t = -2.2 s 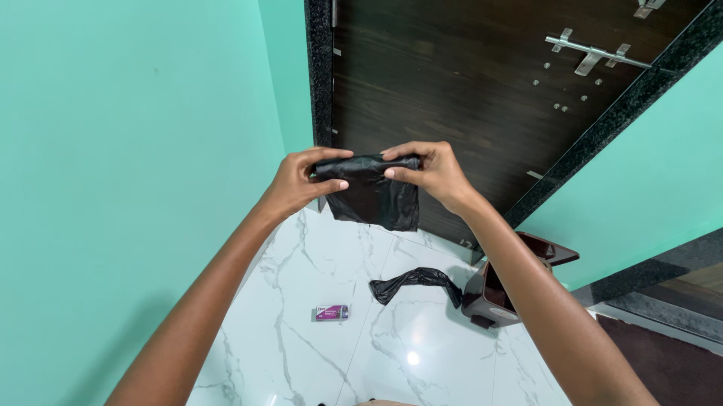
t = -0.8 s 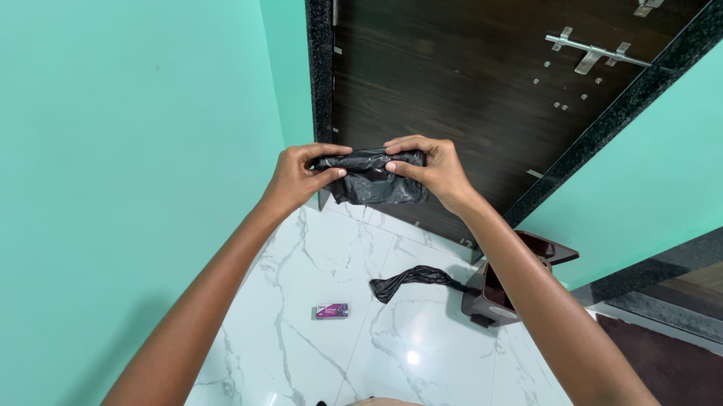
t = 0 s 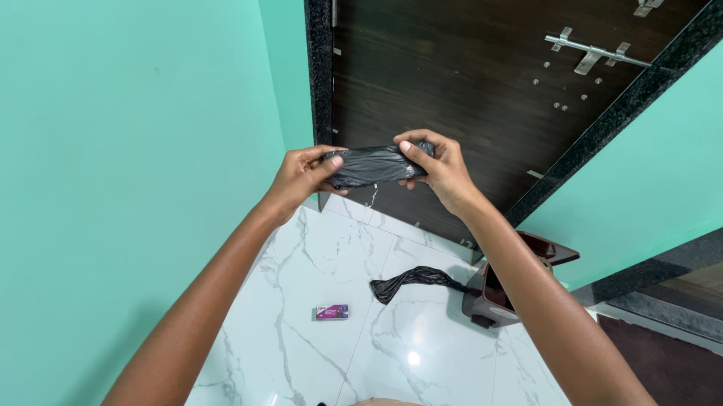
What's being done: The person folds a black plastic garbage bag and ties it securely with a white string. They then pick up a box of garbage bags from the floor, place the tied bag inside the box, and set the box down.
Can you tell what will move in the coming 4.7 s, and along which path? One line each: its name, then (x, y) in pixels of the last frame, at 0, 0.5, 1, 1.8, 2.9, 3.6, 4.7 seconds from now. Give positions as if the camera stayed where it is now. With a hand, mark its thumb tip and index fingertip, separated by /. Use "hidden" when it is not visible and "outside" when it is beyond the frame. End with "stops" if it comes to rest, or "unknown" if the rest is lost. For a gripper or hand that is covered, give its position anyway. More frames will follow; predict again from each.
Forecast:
black garbage bag roll: (374, 165) (378, 167) (372, 159) (365, 169) (359, 176) (338, 164) (336, 160)
white string: (374, 194) (370, 195) (365, 190) (363, 193) (363, 196) (348, 186) (352, 186)
left hand: (338, 158)/(347, 154) (370, 190)/(362, 172) (361, 172)/(355, 163) (360, 178)/(354, 176) (352, 185)/(348, 170) (332, 158)/(333, 151) (333, 151)/(335, 147)
right hand: (402, 144)/(395, 143) (393, 148)/(390, 150) (410, 133)/(409, 125) (385, 169)/(381, 155) (369, 187)/(366, 170) (353, 164)/(347, 159) (343, 147)/(366, 165)

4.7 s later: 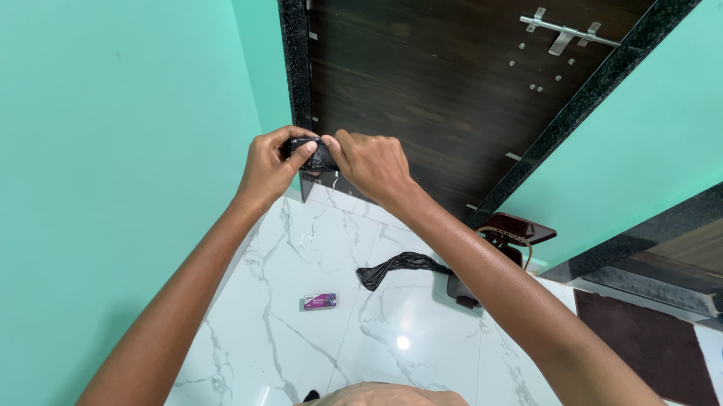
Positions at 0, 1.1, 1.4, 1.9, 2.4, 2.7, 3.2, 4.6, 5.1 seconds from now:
black garbage bag roll: (319, 155) (338, 167) (337, 164) (343, 160) (338, 169) (341, 169) (351, 173) (340, 149) (345, 161)
white string: (336, 180) (348, 192) (338, 188) (337, 184) (341, 185) (340, 186) (346, 192) (342, 170) (365, 188)
left hand: (315, 145)/(318, 142) (330, 158)/(332, 153) (321, 154)/(322, 151) (321, 154)/(320, 150) (337, 187)/(334, 156) (328, 177)/(333, 161) (347, 186)/(341, 163) (327, 155)/(321, 159) (333, 179)/(329, 171)
right hand: (325, 141)/(350, 159) (382, 105)/(362, 147) (361, 148)/(362, 149) (361, 181)/(353, 136) (359, 175)/(352, 156) (355, 176)/(351, 159) (355, 185)/(353, 167) (350, 173)/(342, 177) (353, 163)/(353, 166)

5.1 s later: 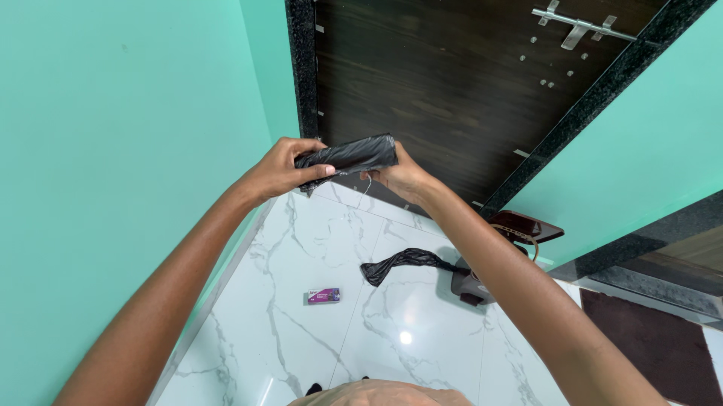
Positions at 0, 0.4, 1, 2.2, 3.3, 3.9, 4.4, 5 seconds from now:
black garbage bag roll: (347, 157) (347, 171) (328, 159) (344, 152) (344, 158) (337, 130) (317, 88) (340, 120)
white string: (367, 184) (355, 146) (343, 148) (332, 165) (338, 160) (344, 142) (349, 136) (343, 135)
left hand: (335, 175)/(330, 167) (331, 186)/(329, 179) (324, 157)/(321, 175) (325, 156)/(323, 174) (330, 160)/(327, 175) (324, 138)/(316, 141) (306, 93)/(302, 112) (323, 124)/(322, 136)
right hand: (355, 159)/(354, 162) (355, 143)/(352, 149) (338, 151)/(337, 149) (372, 203)/(366, 164) (357, 168)/(355, 172) (349, 96)/(352, 117) (333, 69)/(338, 79) (354, 111)/(354, 123)

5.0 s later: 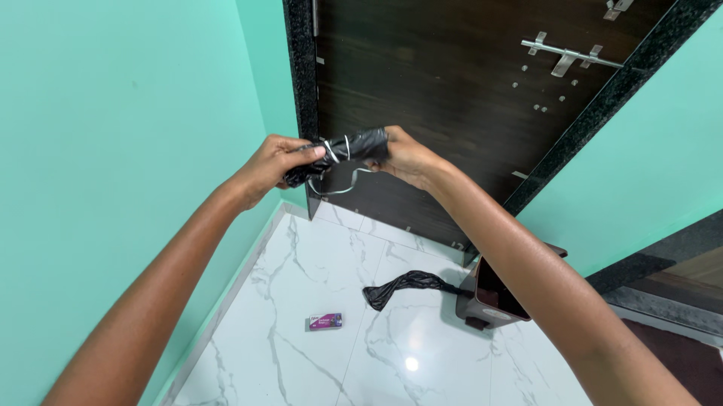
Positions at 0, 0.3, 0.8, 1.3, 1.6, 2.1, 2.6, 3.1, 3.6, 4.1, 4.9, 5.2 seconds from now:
black garbage bag roll: (339, 150) (342, 184) (336, 137) (347, 157) (349, 181) (337, 144) (354, 189) (342, 150) (359, 202) (344, 157) (355, 180) (343, 169)
white string: (341, 164) (349, 169) (341, 140) (350, 156) (352, 178) (339, 146) (356, 186) (343, 152) (360, 198) (342, 157) (354, 180) (343, 169)
left hand: (323, 154)/(322, 165) (332, 182)/(318, 190) (322, 141)/(324, 155) (336, 159)/(332, 173) (335, 181)/(326, 190) (323, 149)/(322, 163) (342, 192)/(331, 199) (325, 154)/(331, 167) (348, 202)/(341, 204) (328, 164)/(336, 177) (343, 185)/(349, 182) (330, 176)/(335, 169)
right hand: (352, 142)/(352, 153) (357, 124)/(358, 146) (351, 140)/(355, 164) (368, 144)/(374, 157) (352, 136)/(366, 159) (350, 164)/(356, 183) (356, 153)/(354, 159) (351, 170)/(342, 170) (359, 161)/(355, 156) (349, 179)/(346, 177) (362, 178)/(356, 173) (363, 178)/(364, 173)

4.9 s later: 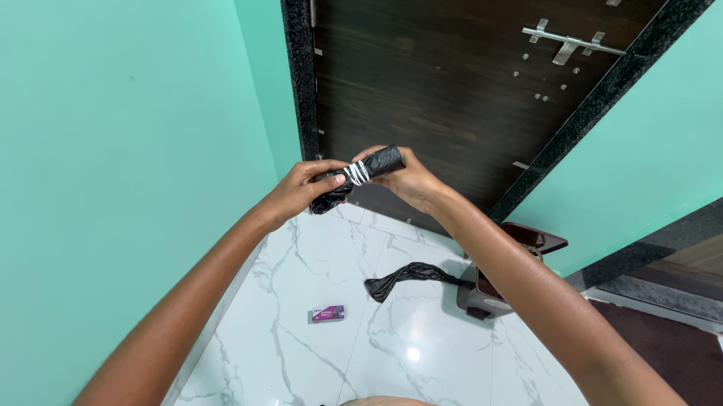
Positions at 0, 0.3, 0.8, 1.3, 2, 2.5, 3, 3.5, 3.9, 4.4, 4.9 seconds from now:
black garbage bag roll: (358, 173) (345, 161) (342, 165) (337, 171) (340, 168) (341, 164) (338, 162) (335, 167) (335, 170) (335, 175) (342, 171)
white string: (357, 173) (345, 161) (342, 163) (341, 166) (345, 165) (343, 163) (338, 158) (336, 160) (336, 167) (339, 168) (343, 168)
left hand: (345, 179)/(352, 174) (332, 169)/(337, 160) (331, 172)/(332, 160) (333, 169)/(339, 172) (339, 167)/(340, 170) (336, 168)/(338, 168) (332, 168)/(334, 166) (330, 169)/(334, 167) (330, 173)/(335, 172) (333, 187)/(338, 174) (336, 187)/(338, 172)
right hand: (365, 170)/(359, 165) (366, 170)/(367, 164) (354, 159)/(346, 143) (352, 166)/(345, 161) (350, 159)/(346, 154) (348, 161)/(345, 154) (345, 164)/(342, 158) (348, 172)/(341, 163) (342, 172)/(340, 161) (343, 174)/(345, 157) (346, 173)/(358, 147)

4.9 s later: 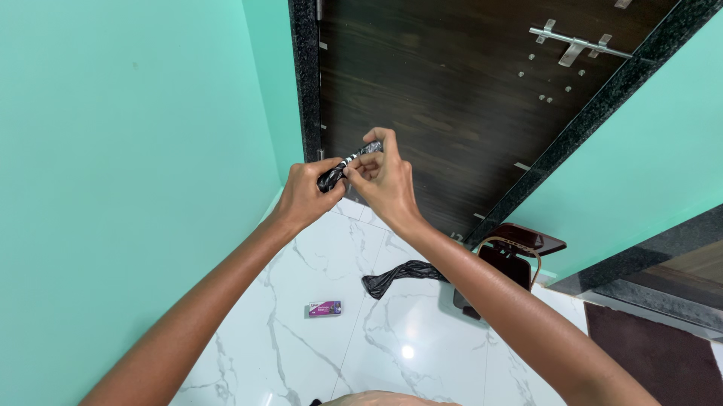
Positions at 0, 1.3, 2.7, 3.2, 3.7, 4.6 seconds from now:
right hand: (353, 167)/(366, 140) (357, 171)/(363, 153) (353, 171)/(354, 161) (358, 169)/(355, 165) (351, 173)/(353, 165) (361, 167)/(361, 162)

